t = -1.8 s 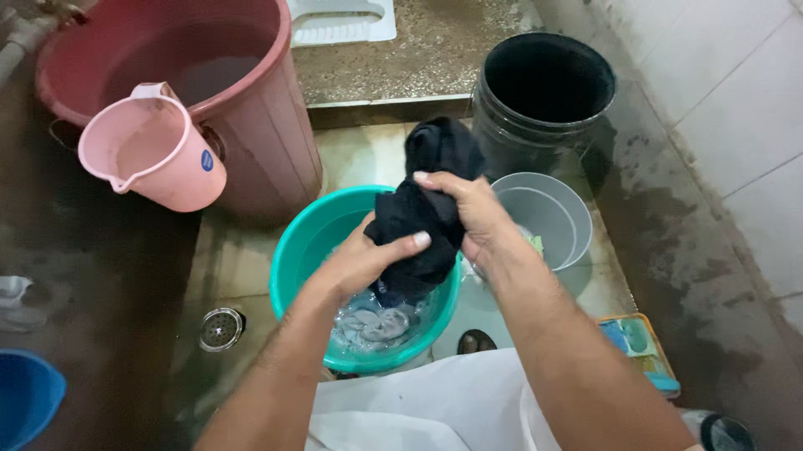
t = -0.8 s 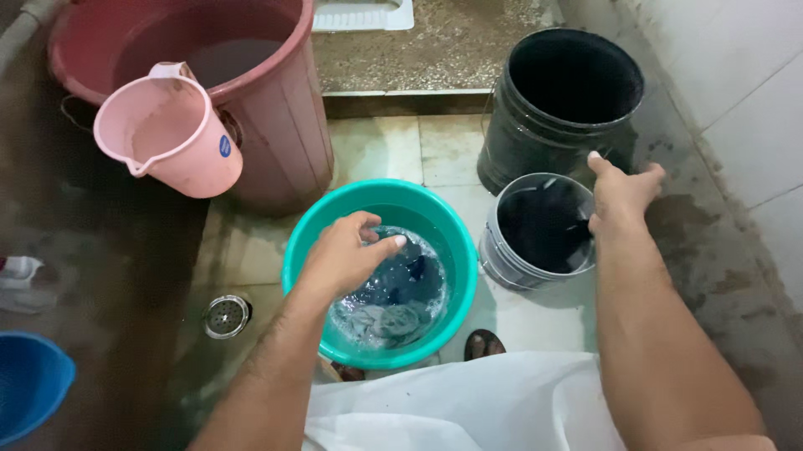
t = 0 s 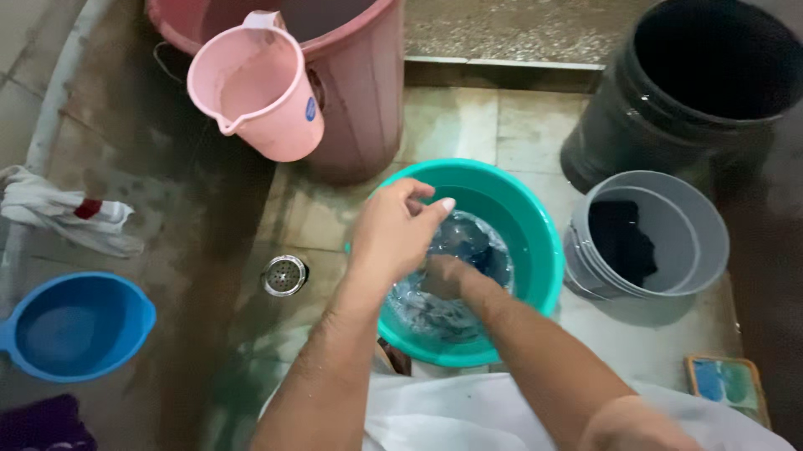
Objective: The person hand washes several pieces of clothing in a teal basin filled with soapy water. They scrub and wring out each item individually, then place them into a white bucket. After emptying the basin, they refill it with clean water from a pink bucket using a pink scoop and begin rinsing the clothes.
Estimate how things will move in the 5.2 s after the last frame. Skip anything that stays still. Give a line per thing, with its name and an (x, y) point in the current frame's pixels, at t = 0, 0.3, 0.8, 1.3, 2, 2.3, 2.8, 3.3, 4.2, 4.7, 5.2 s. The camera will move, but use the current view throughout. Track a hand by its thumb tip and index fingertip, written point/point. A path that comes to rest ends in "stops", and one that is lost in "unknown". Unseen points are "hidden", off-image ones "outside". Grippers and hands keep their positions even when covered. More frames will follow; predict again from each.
maroon and beige printed garment: hidden hidden hidden hidden hidden hidden hidden hidden hidden (434, 249) (428, 265)
red and navy garment: (474, 251) (474, 251) (474, 251) (474, 251) (474, 251) (474, 251) (449, 250) (441, 250) (426, 292) stops
light grey cloth: (437, 311) (429, 315) (422, 297) (438, 313) (427, 309) (474, 287) (435, 281) stops
left hand: (448, 207)/(427, 192) (438, 204)/(418, 192) (427, 200)/(411, 189) (433, 202)/(415, 192) (432, 203)/(413, 193) (434, 204)/(414, 194) (389, 237)/(358, 216) (368, 259)/(346, 213) (391, 253)/(343, 209) (383, 256)/(347, 213) (382, 253)/(350, 214)
right hand: (423, 289)/(416, 275) (416, 338)/(404, 327) (395, 241)/(398, 215) (392, 287)/(394, 283) (379, 252)/(383, 241) (393, 289)/(395, 282) (500, 208)/(481, 201) (416, 263)/(418, 221) (403, 258)/(417, 220) (451, 267)/(450, 269) (439, 265)/(425, 249)

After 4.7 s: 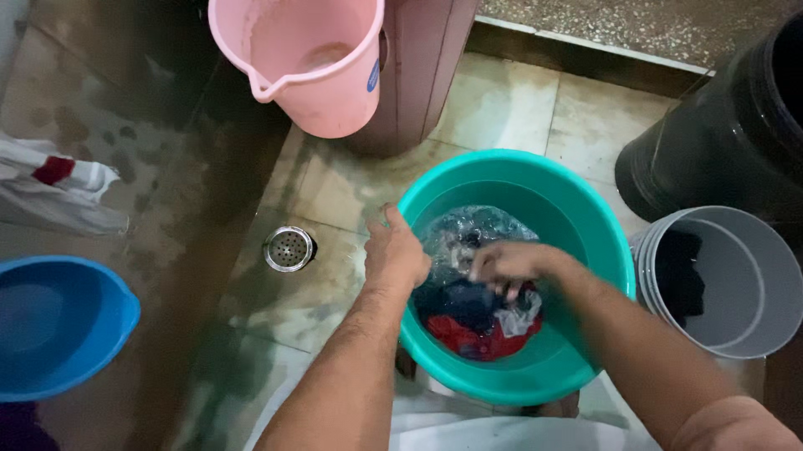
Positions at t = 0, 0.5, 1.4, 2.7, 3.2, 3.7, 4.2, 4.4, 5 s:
maroon and beige printed garment: (467, 254) (454, 267) (485, 262) (474, 289) (512, 262) (484, 257) (484, 265) (486, 274) (491, 267)
right hand: (485, 278)/(482, 280) (467, 270)/(451, 248) (485, 312)/(476, 274) (454, 277)/(467, 268) (450, 328)/(434, 287) (502, 302)/(500, 264) (426, 330)/(438, 311) (495, 302)/(493, 280) (454, 317)/(454, 307)

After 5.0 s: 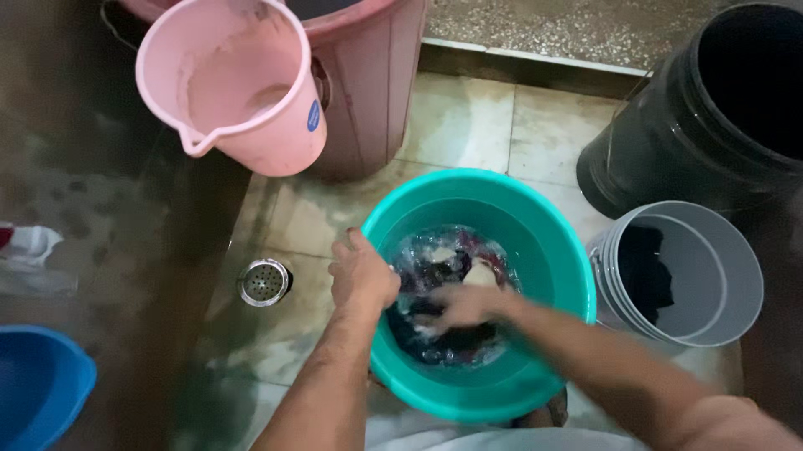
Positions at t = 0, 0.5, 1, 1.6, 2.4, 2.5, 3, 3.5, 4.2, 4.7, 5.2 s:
maroon and beige printed garment: (462, 278) (467, 291) (488, 297) (617, 319) (585, 312) (599, 306) (639, 351) (633, 383) (525, 319) (606, 327) (655, 228)
red and navy garment: (483, 257) (483, 257) (483, 257) (467, 298) (439, 279) (443, 286) (466, 330) (503, 416) (452, 430) outside outside
left hand: (390, 272)/(350, 233) (388, 278)/(349, 232) (407, 269)/(351, 218) (489, 329)/(488, 246) (402, 219)/(393, 217) (399, 217)/(392, 219) (478, 274)/(456, 221) (555, 291)/(549, 273) (361, 172)/(376, 195) (450, 262)/(389, 217) (530, 295)/(502, 215)
right hand: (429, 331)/(429, 321) (407, 332)/(425, 298) (487, 298)/(492, 274) (656, 256)/(641, 208) (663, 281)/(673, 235) (671, 286)/(688, 222) (660, 282)/(674, 212) (647, 312)/(639, 229) (585, 303)/(581, 242) (673, 261)/(671, 231) outside

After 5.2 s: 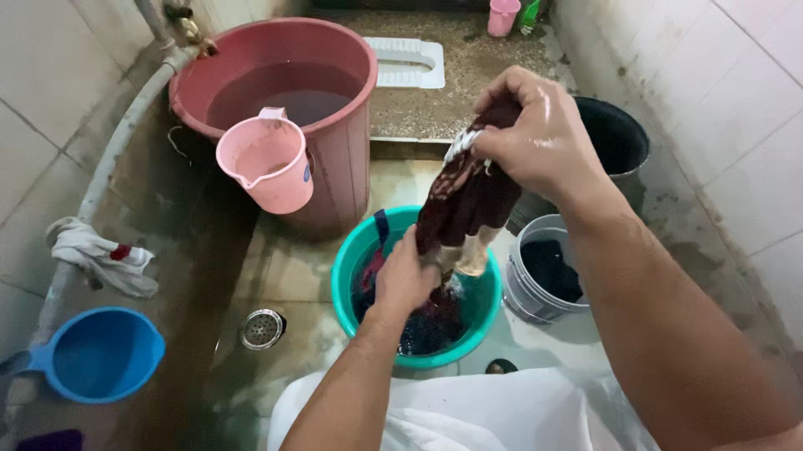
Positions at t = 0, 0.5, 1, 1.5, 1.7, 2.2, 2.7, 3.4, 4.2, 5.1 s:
maroon and beige printed garment: (464, 200) (425, 242) (402, 247) (399, 246) (395, 245) (415, 240) (448, 173) (430, 221) (416, 210) (444, 242)
left hand: (434, 267)/(412, 223) (366, 218)/(379, 212) (372, 207)/(389, 202) (365, 208)/(381, 201) (362, 206)/(381, 197) (337, 201)/(351, 194) (442, 289)/(383, 225) (379, 193)/(385, 183) (375, 192)/(401, 181) (437, 260)/(405, 204)
right hand: (480, 140)/(488, 116) (482, 192)/(491, 193) (452, 241)/(448, 273) (443, 252)/(435, 276) (432, 265)/(428, 280) (494, 156)/(488, 160) (492, 47)/(496, 53) (521, 197)/(543, 201) (439, 253)/(452, 196) (464, 252)/(462, 206)

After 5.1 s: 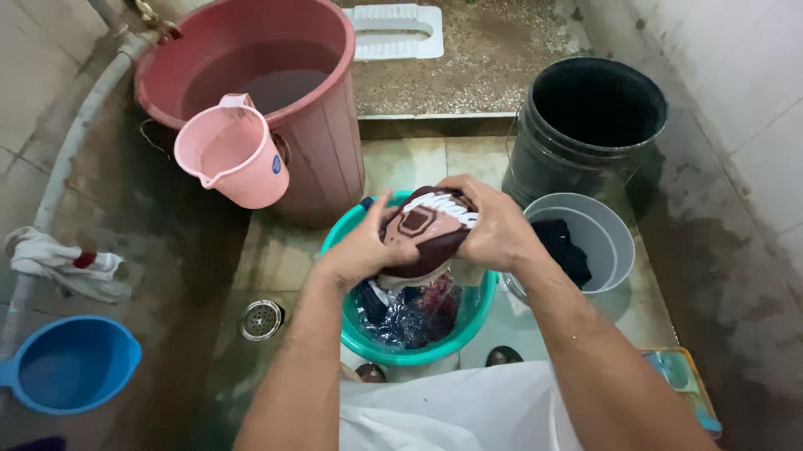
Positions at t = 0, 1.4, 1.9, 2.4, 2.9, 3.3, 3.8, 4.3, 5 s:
maroon and beige printed garment: (427, 232) (440, 256) (435, 242) (438, 238) (399, 193) (361, 183) (391, 182) stops
left hand: (417, 254)/(388, 190) (433, 268)/(458, 246) (453, 252)/(442, 221) (448, 259)/(438, 227) (418, 208)/(416, 187) (357, 168)/(368, 160) (415, 195)/(412, 175) (403, 206)/(408, 179) (395, 199)/(410, 193)
right hand: (447, 243)/(443, 193) (475, 185)/(427, 160) (434, 198)/(425, 191) (430, 198)/(427, 175) (411, 266)/(420, 193) (400, 286)/(432, 199) (426, 231)/(437, 197) (420, 262)/(413, 245) (421, 268)/(408, 248)

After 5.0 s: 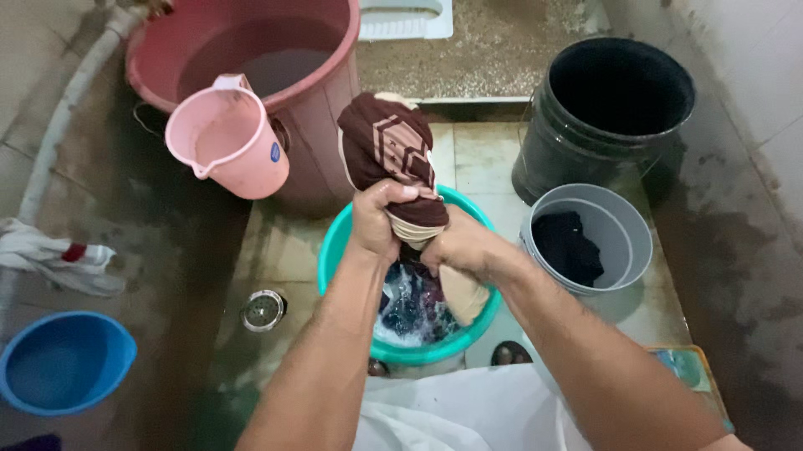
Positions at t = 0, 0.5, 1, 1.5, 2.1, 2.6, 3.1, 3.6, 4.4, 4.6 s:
maroon and beige printed garment: (401, 175) (382, 181) (377, 198) (387, 162) (382, 162) (446, 198) (580, 214) (573, 254) stops
left hand: (404, 193)/(420, 186) (420, 194)/(413, 176) (386, 182)/(396, 181) (412, 181)/(396, 151) (406, 180)/(394, 150) (447, 195)/(456, 196) (464, 232)/(436, 213) (445, 239)/(424, 220) (387, 223)/(373, 224) (388, 225)/(372, 221)
right hand: (430, 267)/(416, 245) (414, 227)/(431, 182) (412, 249)/(440, 184) (406, 242)/(421, 205) (402, 261)/(403, 199) (460, 203)/(477, 180) (595, 187)/(601, 181) (612, 192)/(608, 189) (421, 285)/(429, 269) (415, 324)/(418, 306)

